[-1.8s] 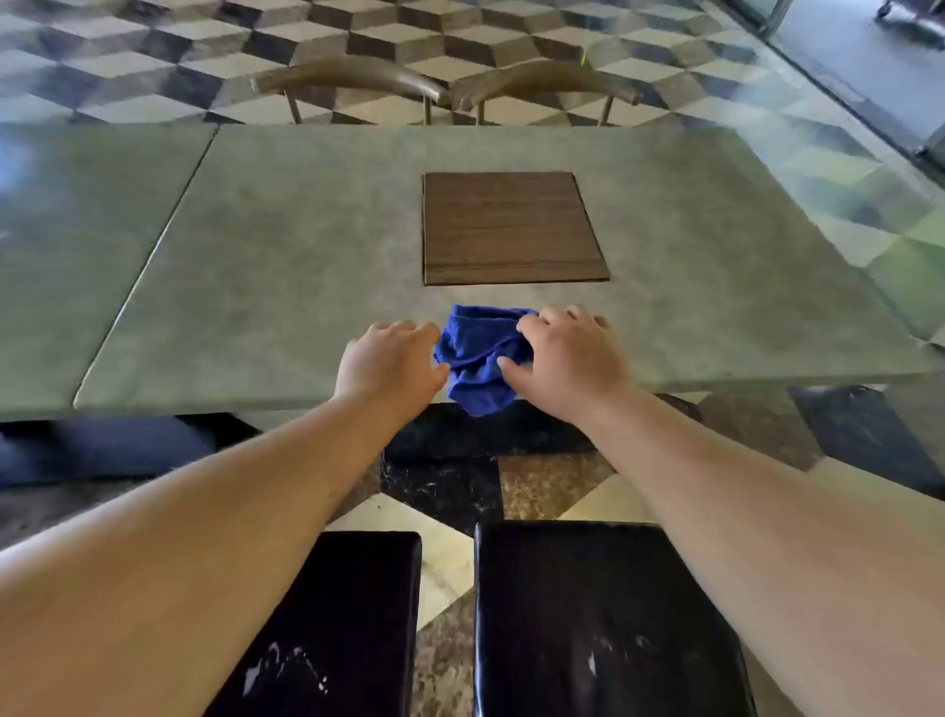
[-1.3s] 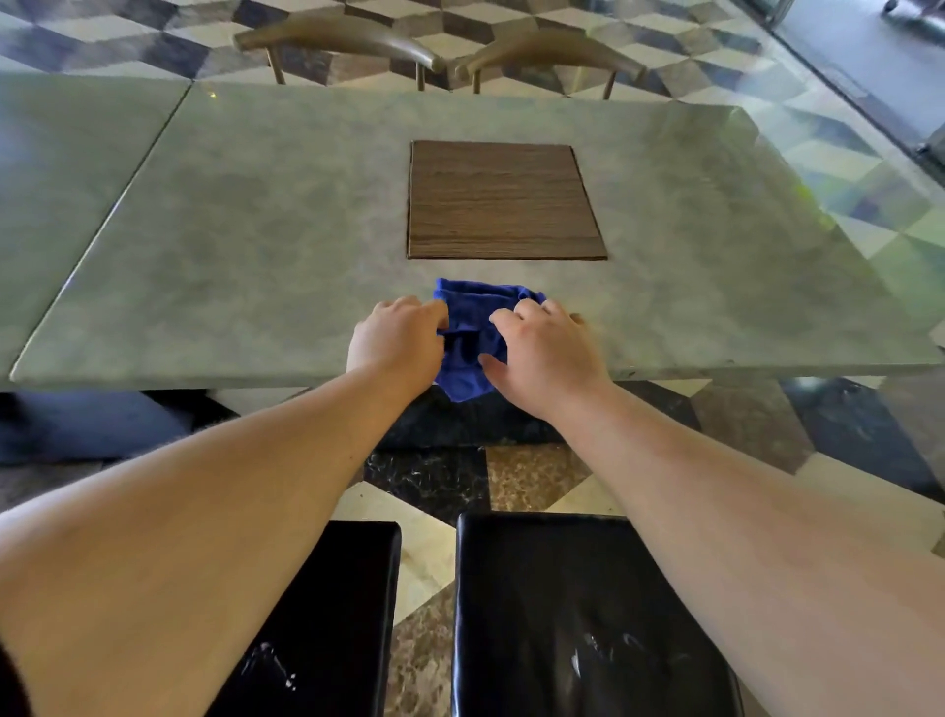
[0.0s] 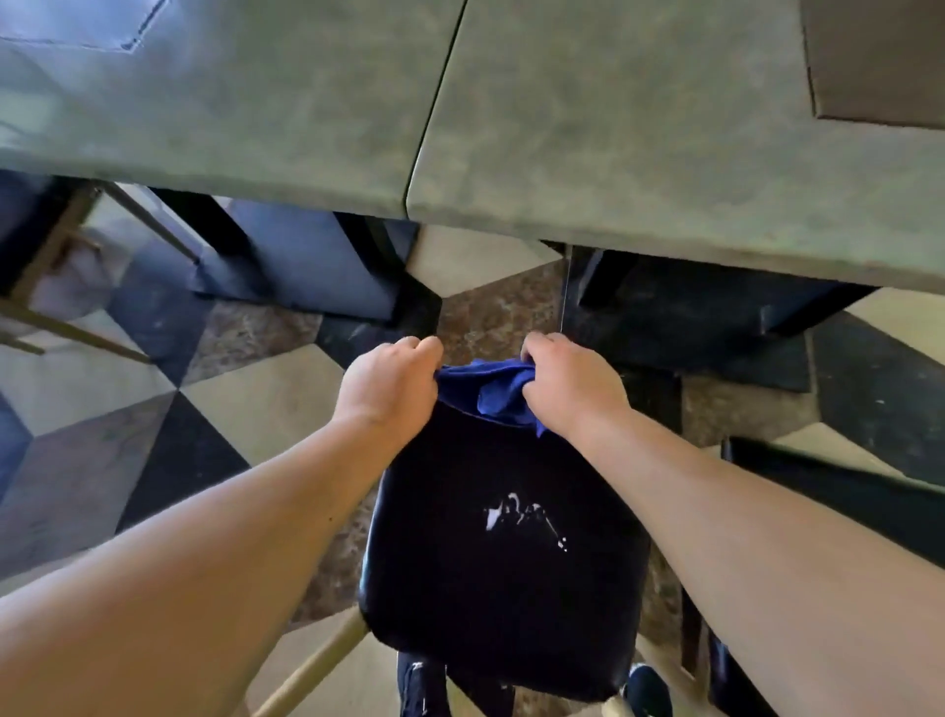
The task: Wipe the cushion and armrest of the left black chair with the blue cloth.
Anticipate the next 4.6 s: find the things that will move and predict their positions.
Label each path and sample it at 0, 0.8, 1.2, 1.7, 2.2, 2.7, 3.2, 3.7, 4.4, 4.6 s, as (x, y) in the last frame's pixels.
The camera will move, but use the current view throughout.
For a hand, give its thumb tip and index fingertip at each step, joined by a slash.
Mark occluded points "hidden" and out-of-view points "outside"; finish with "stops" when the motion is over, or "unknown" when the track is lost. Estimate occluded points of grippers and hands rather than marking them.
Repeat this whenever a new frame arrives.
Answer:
blue cloth: (487, 392) (443, 410) (453, 408) (612, 443) (496, 440) (422, 437) (537, 466) (612, 479) (468, 486) (468, 489)
left hand: (421, 373)/(425, 373) (445, 493)/(403, 446) (440, 489)/(391, 455) (439, 487)/(389, 456) (439, 489)/(390, 456) (421, 496)/(389, 477) (439, 487)/(387, 456) stops
right hand: (545, 378)/(532, 368) (427, 424)/(436, 395) (442, 425)/(440, 404) (602, 468)/(612, 449) (481, 456)/(486, 439) (408, 456)/(408, 437) (526, 483)/(529, 468) (601, 502)/(612, 481) (443, 508)/(454, 491) (451, 519)/(458, 496)

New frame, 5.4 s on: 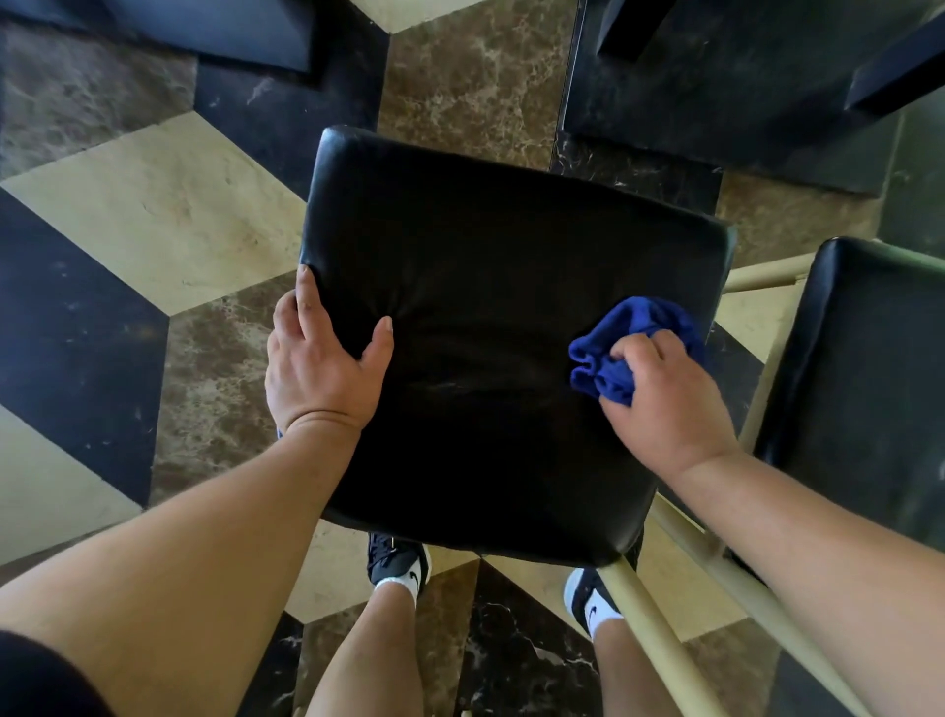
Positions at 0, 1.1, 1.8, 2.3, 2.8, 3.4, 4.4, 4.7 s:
blue cloth: (628, 343) (390, 445) (573, 455) (588, 251) (324, 198) (331, 220) (522, 251) (505, 264)
left hand: (382, 316)/(298, 272) (385, 315)/(303, 268) (382, 315)/(297, 271) (382, 314)/(298, 270) (372, 328)/(302, 280) (370, 317)/(308, 272) (375, 360)/(319, 314) (375, 377)/(320, 304)
right hand: (600, 392)/(617, 362) (359, 502)/(343, 467) (583, 517)/(555, 487) (561, 287)/(575, 255) (311, 234)/(298, 206) (336, 250)/(327, 232) (523, 293)/(517, 270) (506, 301)/(520, 251)

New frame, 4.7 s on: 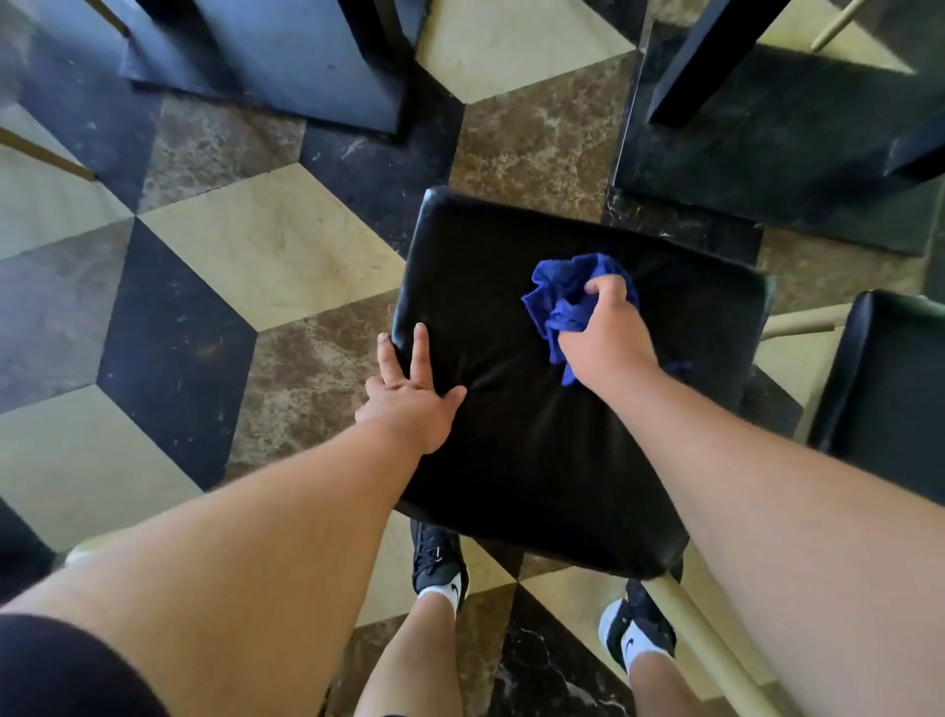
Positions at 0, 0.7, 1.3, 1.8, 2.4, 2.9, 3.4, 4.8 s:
blue cloth: (573, 299) (354, 512) (128, 633) outside outside outside outside outside
left hand: (455, 388)/(415, 324) (316, 516)/(319, 505) (183, 597)/(238, 586) (67, 600)/(193, 611) outside outside outside outside
right hand: (572, 330)/(586, 289) (351, 495)/(348, 515) (106, 622)/(99, 630) outside outside outside outside/(702, 709) outside

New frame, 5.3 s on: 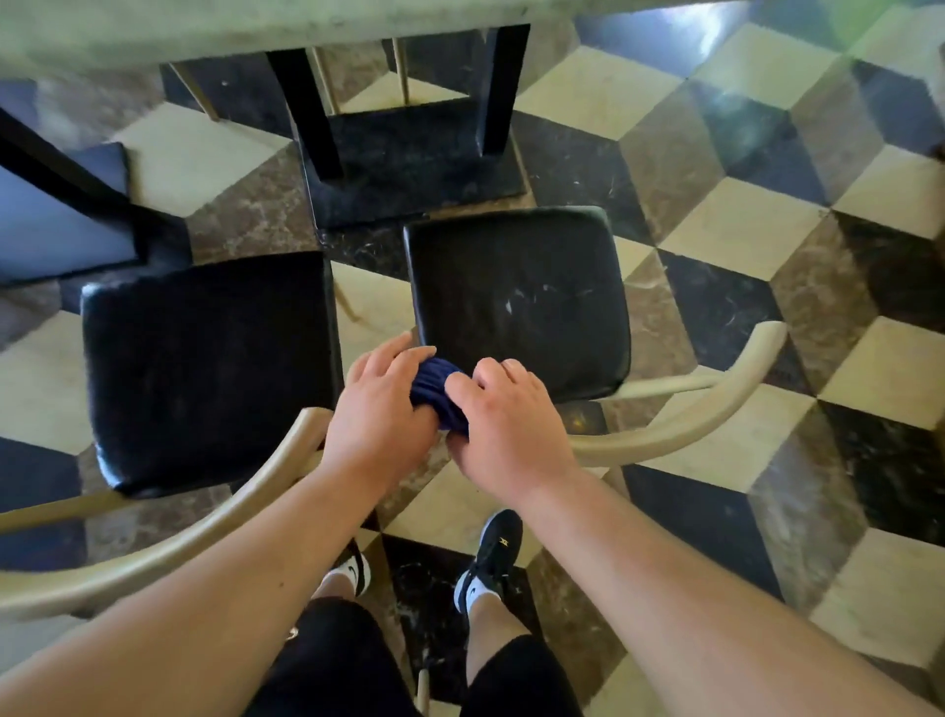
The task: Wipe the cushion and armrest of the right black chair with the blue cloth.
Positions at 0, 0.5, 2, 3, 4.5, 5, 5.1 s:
blue cloth: (437, 390) (534, 433) (468, 398) (474, 390) (634, 386) (676, 355) (665, 350)
left hand: (421, 404)/(425, 344) (520, 440)/(528, 400) (426, 323)/(422, 316) (422, 317)/(415, 314) (695, 463)/(662, 435) (721, 420)/(647, 418) (683, 388)/(618, 387)
right hand: (456, 429)/(461, 402) (541, 460)/(549, 430) (455, 378)/(454, 398) (447, 367)/(448, 388) (653, 389)/(656, 393) (699, 361)/(715, 362) (682, 349)/(695, 359)

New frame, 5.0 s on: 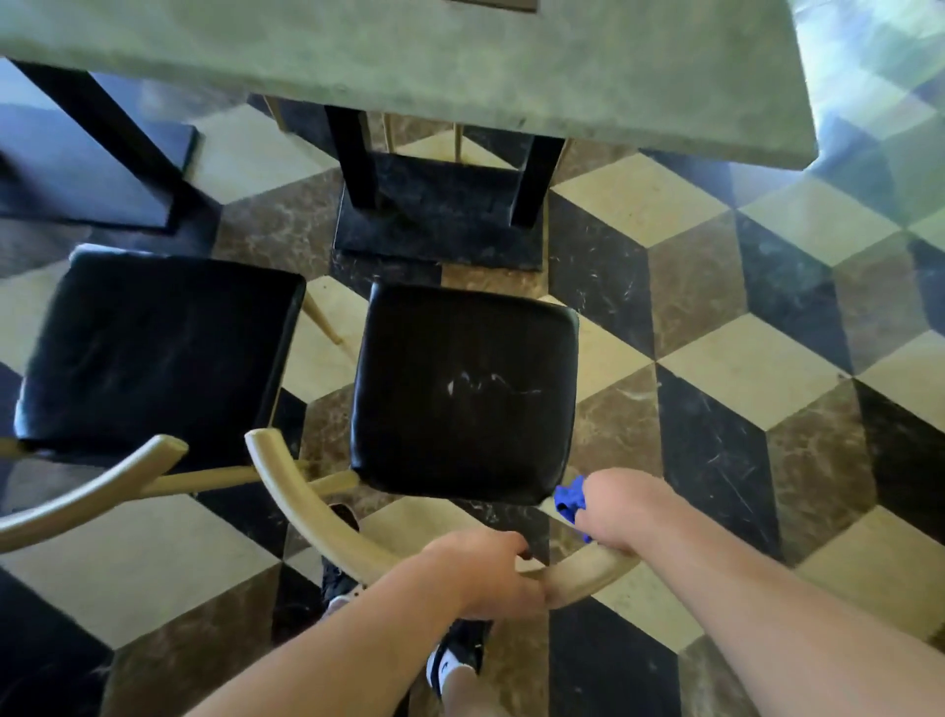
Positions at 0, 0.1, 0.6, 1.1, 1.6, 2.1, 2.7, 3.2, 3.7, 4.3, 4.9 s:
blue cloth: (571, 501) (564, 491) (526, 379) (520, 338) (401, 295) (487, 313) (494, 348) (449, 427) (501, 314) (494, 438) (542, 346)
left hand: (573, 598)/(524, 557) (550, 545)/(510, 513) (454, 398)/(427, 358) (425, 400)/(393, 361) (420, 409)/(392, 369) (420, 406)/(393, 365) (422, 401)/(394, 365) (413, 399)/(393, 365) stops
right hand: (593, 516)/(606, 524) (581, 497)/(589, 513) (541, 362)/(535, 372) (512, 341)/(528, 330) (387, 307)/(393, 292) (489, 336)/(486, 321) (479, 371)/(485, 355) (447, 454)/(437, 445) (508, 333)/(503, 320) (514, 452)/(504, 450) (545, 372)/(540, 358)

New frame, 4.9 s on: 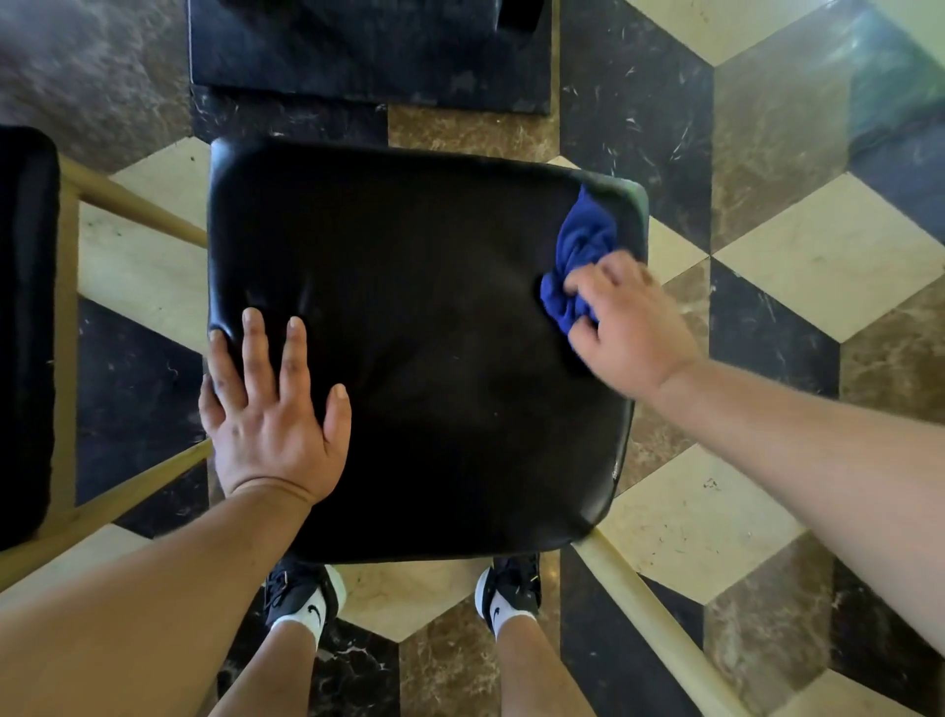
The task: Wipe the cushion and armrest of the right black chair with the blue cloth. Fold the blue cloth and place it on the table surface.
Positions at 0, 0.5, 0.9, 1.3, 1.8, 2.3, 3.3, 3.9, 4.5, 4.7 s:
blue cloth: (580, 266) (517, 493) (471, 275) (458, 202) (296, 224) (284, 506) (418, 393) (217, 311) hidden hidden
left hand: (329, 386)/(281, 322) (332, 387)/(284, 324) (334, 387)/(284, 324) (336, 382)/(289, 321) (119, 230)/(170, 265) (264, 297)/(254, 278) (328, 364)/(265, 308) (163, 299)/(239, 354) unknown
right hand: (587, 320)/(576, 290) (548, 544)/(527, 531) (491, 322)/(470, 280) (454, 216)/(466, 183) (298, 265)/(287, 246) (296, 536)/(274, 521) (426, 447)/(413, 434) (245, 203)/(151, 235) unknown

